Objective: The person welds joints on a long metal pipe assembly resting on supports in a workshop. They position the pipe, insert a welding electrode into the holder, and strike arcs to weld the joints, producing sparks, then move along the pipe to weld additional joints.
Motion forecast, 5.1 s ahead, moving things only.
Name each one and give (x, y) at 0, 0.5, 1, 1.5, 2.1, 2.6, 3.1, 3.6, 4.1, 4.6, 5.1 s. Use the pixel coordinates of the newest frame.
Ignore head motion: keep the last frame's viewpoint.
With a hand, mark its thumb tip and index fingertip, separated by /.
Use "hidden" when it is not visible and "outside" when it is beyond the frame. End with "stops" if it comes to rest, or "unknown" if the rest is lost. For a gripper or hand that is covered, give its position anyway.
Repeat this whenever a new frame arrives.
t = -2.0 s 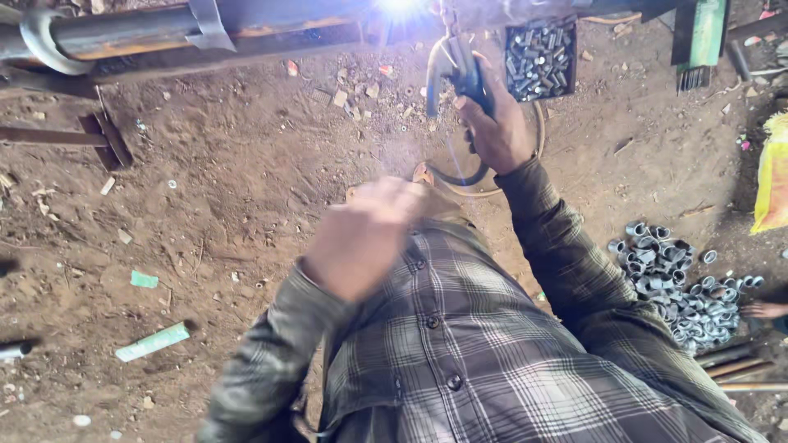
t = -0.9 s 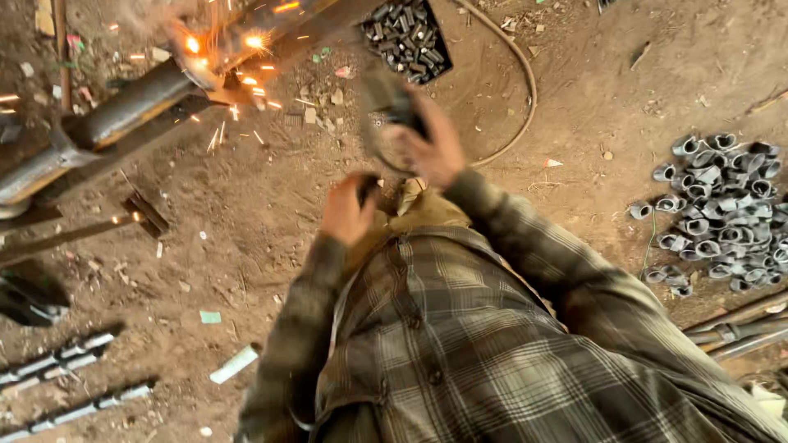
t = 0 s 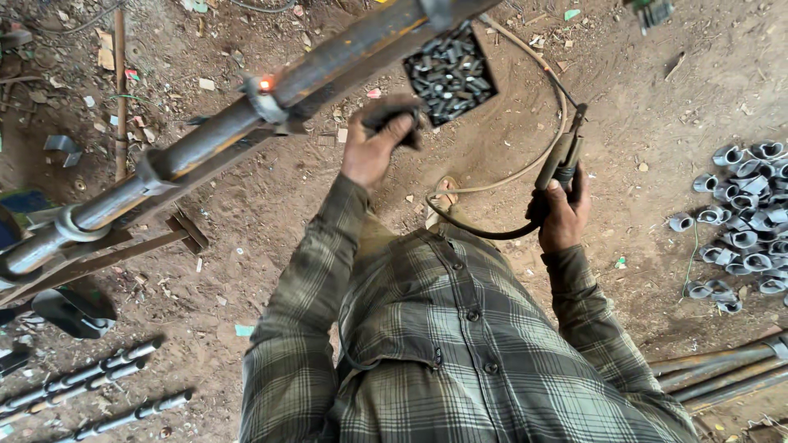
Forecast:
black welding electrode holder: (558, 170) (465, 221) (404, 276) (315, 302) (238, 220) (228, 213) (228, 211) (217, 210) (219, 201) (247, 200) (259, 190)
short welding electrode: (563, 89) (478, 146) (426, 219) (329, 230) (238, 150) (233, 155) (231, 156) (212, 154) hidden hidden hidden
small dark metal pin: (406, 119) (170, 149) (240, 106) (250, 101) hidden hidden hidden hidden hidden hidden hidden
left hand: (407, 119)/(413, 100) (185, 155)/(186, 141) (243, 116)/(245, 103) (250, 115)/(260, 108) (152, 146)/(158, 139) (154, 174)/(163, 163) (204, 194)/(217, 163) (178, 180)/(183, 149) (75, 249)/(70, 239) (189, 313)/(185, 299) (188, 300)/(184, 281)
right hand: (553, 180)/(574, 153) (452, 232)/(481, 214) (387, 287)/(421, 273) (297, 323)/(335, 298) (222, 241)/(255, 221) (216, 237)/(242, 213) (218, 233)/(240, 211) (211, 234)/(226, 206) (221, 224)/(226, 192) (246, 215)/(247, 187) (260, 209)/(271, 179)

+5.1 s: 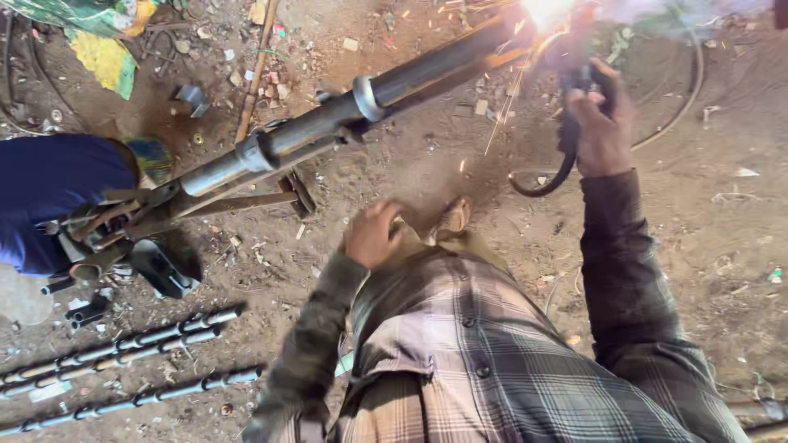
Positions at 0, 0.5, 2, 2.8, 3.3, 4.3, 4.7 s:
black welding electrode holder: (576, 84) (494, 210) (391, 199) (379, 194) (377, 196) (430, 117) (412, 88)
long steel pipe with collars: (394, 89) hidden (358, 104) (357, 103) (349, 96) (376, 102) (399, 92)
short welding electrode: hidden (480, 150) (376, 142) (374, 143) (376, 125) (381, 79) hidden
right hand: (578, 104)/(594, 71) (499, 235)/(509, 203) (382, 218)/(391, 202) (369, 213)/(376, 201) (368, 212)/(375, 197) (437, 150)/(443, 102) (425, 106)/(413, 79)

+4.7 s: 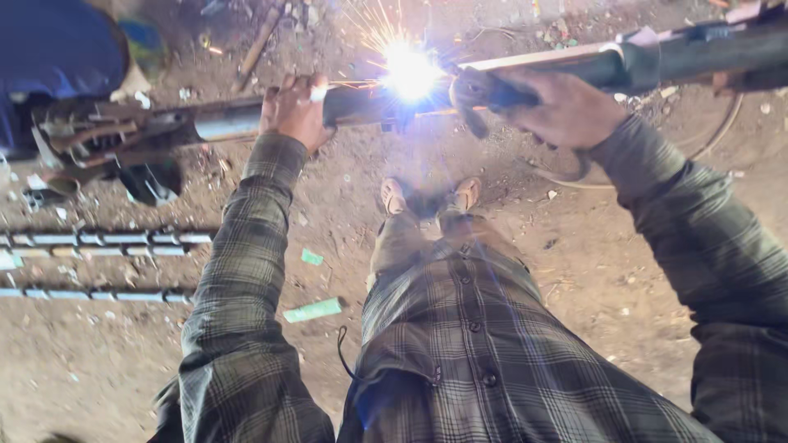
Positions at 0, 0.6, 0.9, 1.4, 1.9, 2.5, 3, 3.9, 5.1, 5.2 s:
black welding electrode holder: (492, 91) (490, 77) (483, 73) (478, 127) (442, 169) (445, 164) (444, 161) (451, 171) outside outside
long steel pipe with collars: (474, 89) (472, 92) (471, 91) (535, 65) (566, 63) (610, 52) (623, 53) (548, 15) stops
short welding electrode: hidden hidden hidden (418, 48) hidden hidden hidden hidden outside outside
left hand: (330, 130)/(318, 81) (329, 133)/(315, 86) (331, 131)/(317, 81) (345, 120)/(330, 71) (359, 116)/(348, 73) (371, 109)/(356, 64) (368, 115)/(356, 65) (320, 107)/(303, 81) (664, 296)/(664, 271) (713, 292)/(706, 274)
right hand: (502, 120)/(495, 78) (502, 90)/(479, 62) (496, 88)/(474, 60) (477, 156)/(488, 110) (434, 183)/(452, 142) (433, 178)/(458, 141) (432, 177)/(456, 139) (440, 183)/(462, 145) outside outside

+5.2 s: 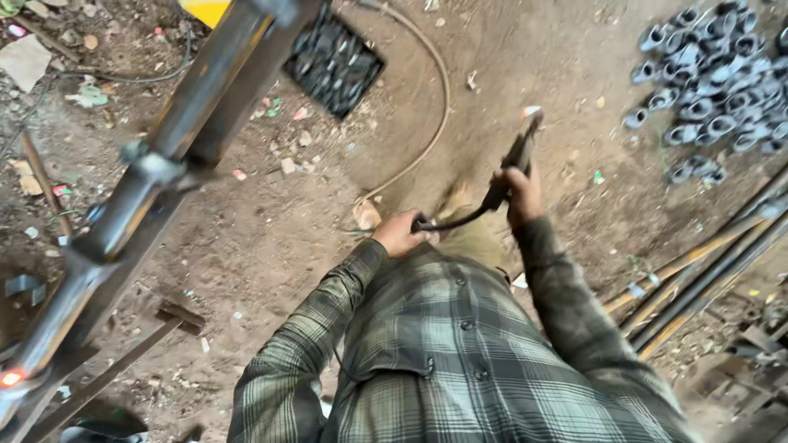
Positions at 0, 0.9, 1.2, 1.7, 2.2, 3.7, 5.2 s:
black welding electrode holder: (516, 160) (633, 52) (595, 76) (493, 174) (476, 212) (533, 53) (460, 358)
long welding electrode: hidden hidden (529, 40) (340, 238) (316, 350) outside (504, 252)
left hand: (435, 232)/(429, 217) outside (585, 112)/(569, 103) (428, 201)/(416, 186) (419, 268)/(408, 263) (317, 79)/(307, 58) (319, 36)/(314, 26)
right hand: (499, 158)/(502, 142) (627, 29)/(609, 40) (593, 54)/(571, 65) (518, 205)/(478, 167) (514, 248)/(459, 198) (534, 78)/(506, 59) (456, 361)/(463, 341)

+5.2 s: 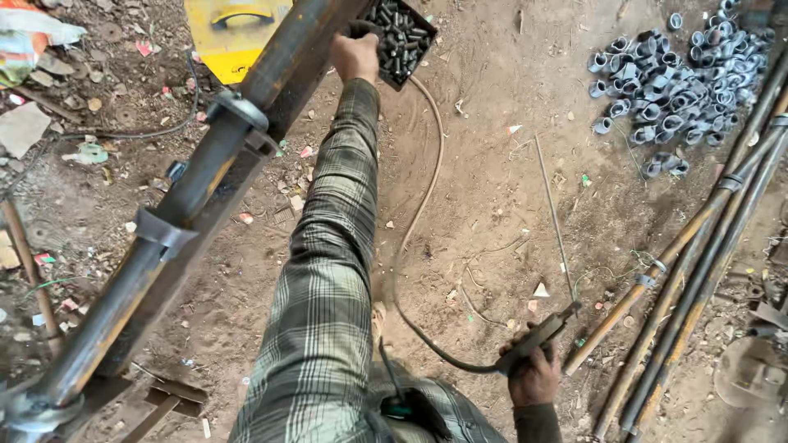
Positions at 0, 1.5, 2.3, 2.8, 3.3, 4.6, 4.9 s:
black welding electrode holder: (536, 341) (401, 401) outside outside (358, 429) outside (118, 372)
long welding electrode: (555, 219) (362, 261) (248, 418) (246, 365) (228, 392) outside outside
small dark metal pin: (369, 33) (36, 416) (87, 378) (63, 384) hidden hidden hidden
left hand: (378, 21)/(372, 13) (33, 416)/(28, 407) (85, 397)/(90, 378) (62, 403)/(69, 376) outside outside (355, 401)/(354, 400)
right hand: (533, 344)/(532, 324) (391, 409)/(401, 379) outside outside outside/(336, 396) (151, 419)/outside (172, 342)/(87, 386)

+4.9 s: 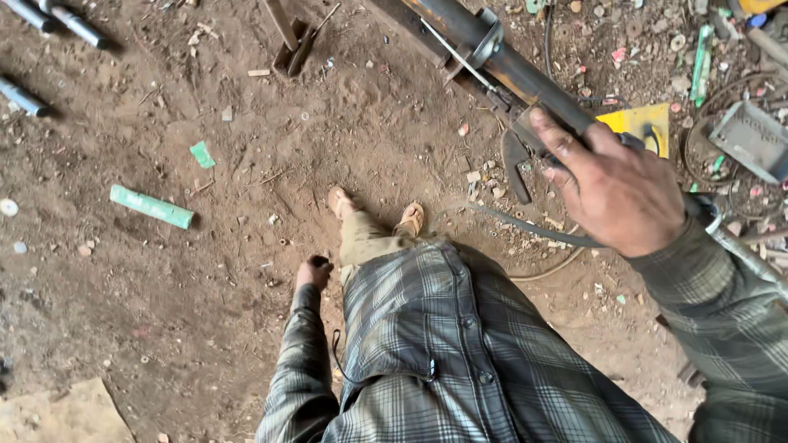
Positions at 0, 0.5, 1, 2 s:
black welding electrode holder: (542, 138) (557, 114) (559, 166) (580, 159)
long welding electrode: (458, 55) (470, 54) (478, 66) (506, 53)
right hand: (554, 180)/(543, 119) (560, 153)/(556, 86) (555, 197)/(575, 145) (568, 189)/(596, 134)

